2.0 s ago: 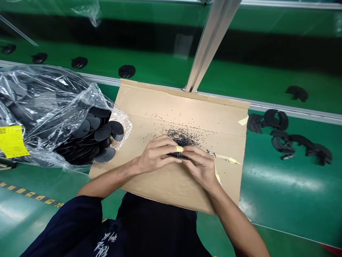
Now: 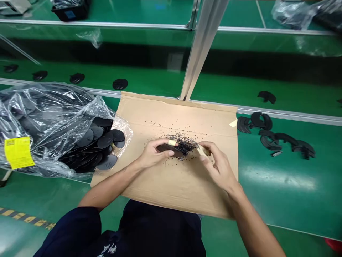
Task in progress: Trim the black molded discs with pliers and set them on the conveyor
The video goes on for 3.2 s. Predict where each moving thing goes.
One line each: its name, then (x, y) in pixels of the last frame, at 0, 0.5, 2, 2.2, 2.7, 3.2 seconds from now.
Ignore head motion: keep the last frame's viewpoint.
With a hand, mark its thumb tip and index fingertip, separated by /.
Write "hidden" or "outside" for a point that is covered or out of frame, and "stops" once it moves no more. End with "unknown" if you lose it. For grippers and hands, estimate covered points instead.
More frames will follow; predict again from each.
yellow-handled pliers: (204, 155) (191, 156) (187, 165) (188, 172) (193, 162) (192, 163)
black molded disc assembly: (169, 150) (173, 150) (177, 149) (174, 153) (177, 157) (178, 158)
left hand: (176, 152)/(176, 145) (177, 154)/(178, 147) (176, 151)/(175, 144) (175, 154)/(180, 148) (175, 154)/(179, 151) (175, 155)/(180, 153)
right hand: (200, 153)/(196, 143) (187, 158)/(187, 144) (182, 164)/(183, 153) (184, 169)/(184, 156) (190, 159)/(192, 148) (190, 159)/(190, 147)

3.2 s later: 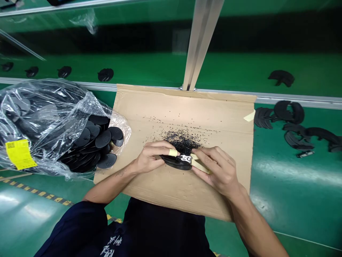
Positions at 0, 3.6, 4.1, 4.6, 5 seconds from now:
yellow-handled pliers: (196, 163) (231, 170) stops
black molded disc assembly: (176, 161) hidden (119, 67) stops
black round disc: (115, 133) (115, 133) (115, 133) (116, 131) (110, 122)
black notched molded disc: (282, 78) (282, 78) (293, 81) (307, 84) (221, 129)

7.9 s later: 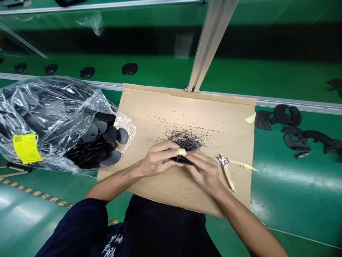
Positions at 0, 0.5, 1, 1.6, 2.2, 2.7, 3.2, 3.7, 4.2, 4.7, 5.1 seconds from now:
yellow-handled pliers: (231, 168) (231, 168) (231, 168) (231, 168) (231, 168) (231, 168) (234, 164) (201, 151) (199, 156) stops
black round disc: (181, 159) (181, 161) (179, 163) (179, 172) (178, 178) (183, 159) (181, 158) (175, 148) (177, 151) stops
black notched molded disc: (182, 161) (182, 163) (181, 163) (170, 172) (166, 176) (178, 158) (175, 158) (175, 148) (177, 151) stops
left hand: (183, 162)/(187, 154) (182, 164)/(188, 156) (173, 163)/(189, 156) (181, 166)/(184, 164) (179, 170)/(182, 169) (186, 164)/(190, 156) (183, 163)/(185, 152) (180, 153)/(182, 144) (182, 156)/(184, 148) stops
right hand: (184, 160)/(177, 153) (185, 161)/(177, 153) (183, 164)/(179, 158) (185, 168)/(183, 164) (182, 172)/(181, 168) (191, 167)/(195, 156) (231, 169)/(238, 156) (197, 152)/(193, 142) (194, 159)/(195, 145) (194, 161)/(194, 147) (195, 157)/(195, 146)

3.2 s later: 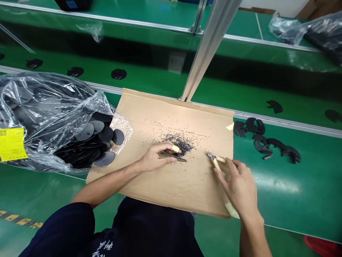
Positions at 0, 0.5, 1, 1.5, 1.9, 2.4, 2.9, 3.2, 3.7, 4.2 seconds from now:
yellow-handled pliers: (218, 163) (193, 149) (193, 153) (193, 155) (194, 154) (194, 159) (191, 167) (194, 156) (193, 157) (193, 159)
black round disc: (175, 157) (171, 147) (172, 150) (172, 151) (172, 151) (172, 145) (174, 151) (177, 154) (177, 156) (178, 159)
black notched molded disc: (171, 156) (171, 147) (172, 150) (172, 151) (172, 151) (172, 145) (174, 151) (177, 154) (177, 156) (178, 159)
left hand: (178, 160)/(180, 151) (176, 152)/(177, 144) (177, 154)/(179, 147) (177, 156)/(179, 149) (178, 155)/(179, 148) (173, 145)/(169, 138) (174, 149)/(179, 145) (176, 152)/(179, 149) (175, 154)/(180, 151) (175, 155)/(182, 153)
right hand: (216, 167)/(222, 156) (190, 151)/(186, 143) (187, 158)/(188, 145) (187, 159)/(187, 147) (188, 156)/(188, 146) (188, 161)/(185, 153) (185, 170)/(185, 156) (189, 158)/(191, 145) (188, 158)/(190, 145) (188, 160)/(185, 154)

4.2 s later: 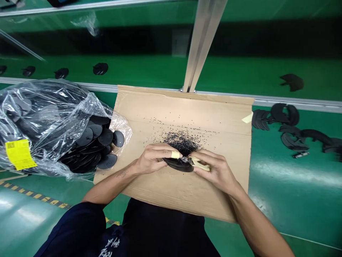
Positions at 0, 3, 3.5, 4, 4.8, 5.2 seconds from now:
yellow-handled pliers: (197, 163) (220, 161) stops
black round disc: (178, 164) (138, 74) stops
black notched molded disc: (178, 164) (138, 74) stops
black round disc: (119, 138) (119, 138) (119, 138) (118, 137) (154, 142) (177, 154)
black notched molded disc: (292, 81) (292, 81) (276, 75) (245, 100) (175, 158) (182, 159)

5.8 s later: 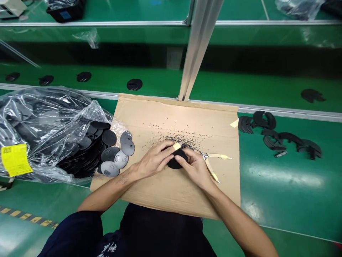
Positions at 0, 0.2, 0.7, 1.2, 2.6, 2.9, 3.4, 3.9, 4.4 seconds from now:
yellow-handled pliers: (213, 161) (213, 161) (213, 161) (213, 161) (188, 155) (189, 157) (189, 159) (191, 155) (189, 162)
black round disc: (176, 158) (174, 154) (173, 159) (172, 161) (167, 150) (168, 152) (168, 153) (173, 152) (172, 146)
black notched molded disc: (178, 160) (177, 156) (175, 160) (175, 163) (168, 151) (169, 154) (168, 155) (173, 153) (172, 146)
left hand: (172, 155)/(182, 143) (174, 154)/(176, 140) (175, 162)/(178, 151) (174, 164)/(177, 155) (172, 152)/(173, 145) (174, 155)/(176, 148) (175, 157)/(176, 151) (173, 153)/(177, 147) (169, 148)/(164, 142)
right hand: (175, 155)/(175, 157) (177, 154)/(177, 156) (177, 160)/(174, 157) (175, 161)/(173, 160) (185, 156)/(182, 145) (186, 160)/(183, 145) (186, 160)/(183, 148) (187, 155)/(187, 143) (186, 162)/(183, 152)

